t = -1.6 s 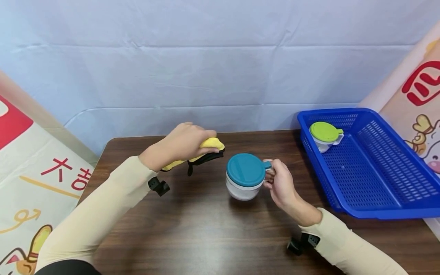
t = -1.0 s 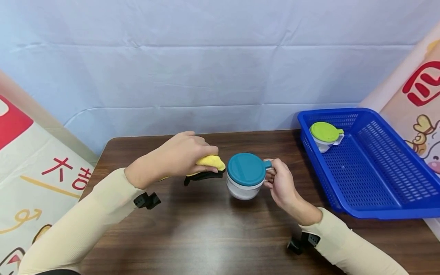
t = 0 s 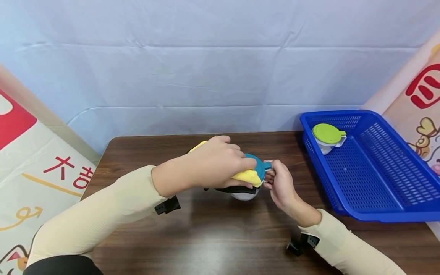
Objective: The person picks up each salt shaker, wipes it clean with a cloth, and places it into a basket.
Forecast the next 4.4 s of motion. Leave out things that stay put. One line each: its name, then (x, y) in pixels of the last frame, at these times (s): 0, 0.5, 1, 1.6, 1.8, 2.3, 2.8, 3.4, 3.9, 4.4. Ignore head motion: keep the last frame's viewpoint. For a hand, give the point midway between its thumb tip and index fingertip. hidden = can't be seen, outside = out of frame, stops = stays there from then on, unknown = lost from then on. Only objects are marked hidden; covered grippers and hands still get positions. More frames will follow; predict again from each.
yellow and black cloth: (227, 171) (230, 166) (229, 164) (228, 156) (226, 151) (221, 144) (214, 141) (207, 144) (200, 155) (202, 168)
left hand: (250, 180) (262, 179) (261, 176) (262, 167) (259, 161) (255, 151) (246, 146) (232, 149) (222, 157) (224, 171)

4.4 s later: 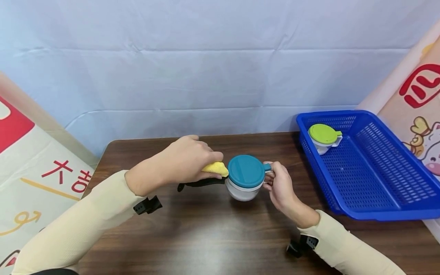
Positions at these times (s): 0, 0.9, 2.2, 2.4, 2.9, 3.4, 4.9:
yellow and black cloth: (199, 170) (220, 173) (229, 162) (226, 158) (220, 149) (211, 144) (149, 190)
left hand: (221, 172) (251, 184) (259, 169) (258, 164) (252, 154) (237, 147) (173, 179)

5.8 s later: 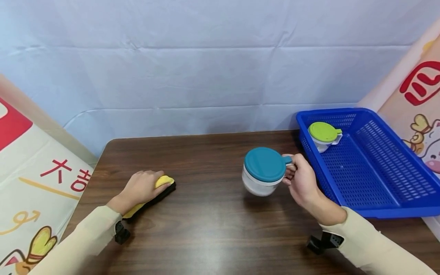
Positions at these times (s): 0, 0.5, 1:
clear shaker with teal lid: (264, 171) (277, 158) hidden
right hand: (296, 164) (310, 152) unknown

